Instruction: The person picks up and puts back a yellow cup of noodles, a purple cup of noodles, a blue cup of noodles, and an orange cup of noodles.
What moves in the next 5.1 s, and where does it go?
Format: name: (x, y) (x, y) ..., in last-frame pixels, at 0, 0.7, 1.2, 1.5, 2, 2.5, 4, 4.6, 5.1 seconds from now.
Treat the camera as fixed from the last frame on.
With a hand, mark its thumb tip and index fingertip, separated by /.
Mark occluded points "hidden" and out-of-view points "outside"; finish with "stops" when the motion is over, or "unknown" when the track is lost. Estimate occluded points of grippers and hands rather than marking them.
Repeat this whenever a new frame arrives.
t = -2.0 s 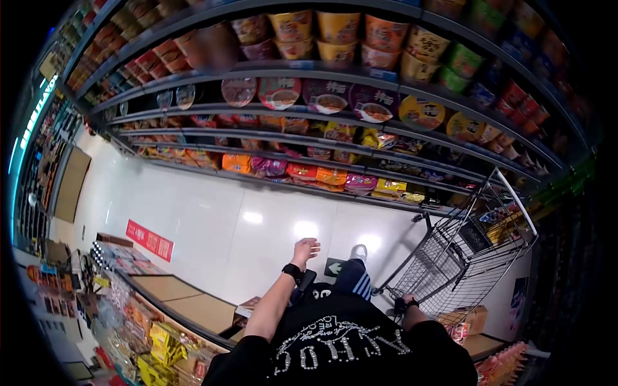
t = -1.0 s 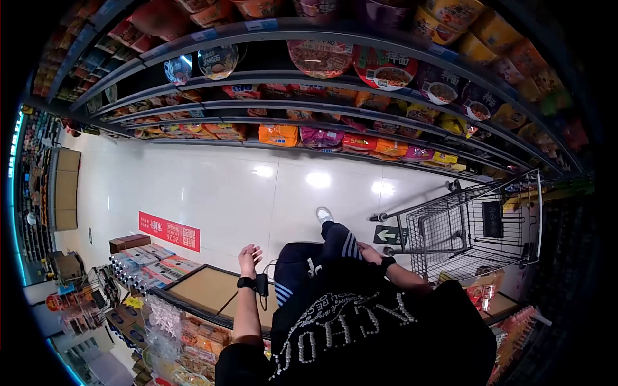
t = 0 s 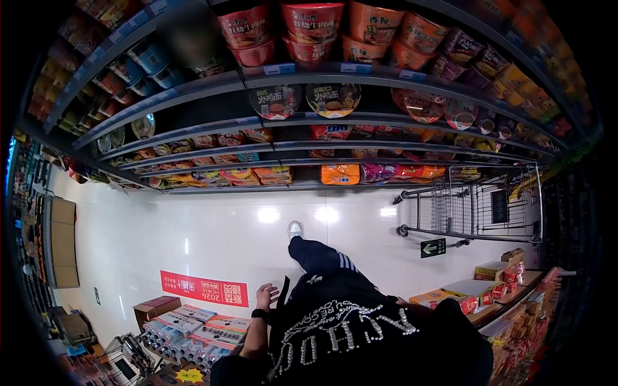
left hand: (270, 286)/(270, 282) (217, 257)/(220, 254) (258, 211)/(262, 193) (254, 213)/(256, 200) (249, 207)/(250, 199) (246, 201)/(252, 200) (227, 196)/(231, 196) (239, 196)/(243, 191) (254, 215)/(253, 201)
right hand: (386, 301)/(379, 302) (322, 241)/(321, 244) (252, 202)/(250, 206) (251, 204)/(249, 212) (256, 201)/(253, 208) (247, 205)/(244, 195) (215, 225)/(225, 207) (253, 193)/(248, 195) (257, 194)/(251, 202)

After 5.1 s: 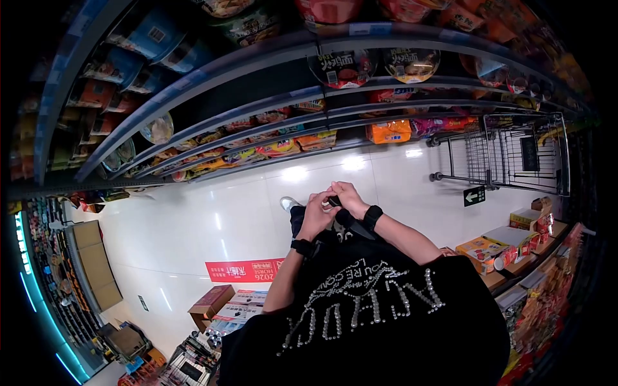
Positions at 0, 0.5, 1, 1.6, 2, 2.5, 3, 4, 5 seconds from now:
left hand: (340, 208)/(336, 192) (325, 200)/(334, 195) (339, 207)/(345, 199) (364, 225)/(348, 193) (365, 224)/(351, 204) (362, 225)/(338, 213) (342, 207)/(348, 208) (366, 225)/(345, 208) (305, 265)/(306, 265)
right hand: (334, 180)/(328, 190) (343, 169)/(333, 179) (341, 173)/(333, 178) (344, 169)/(336, 175) (342, 170)/(334, 177) (338, 166)/(334, 171) (335, 170)/(332, 173) (348, 169)/(346, 172) (418, 199)/(412, 203)

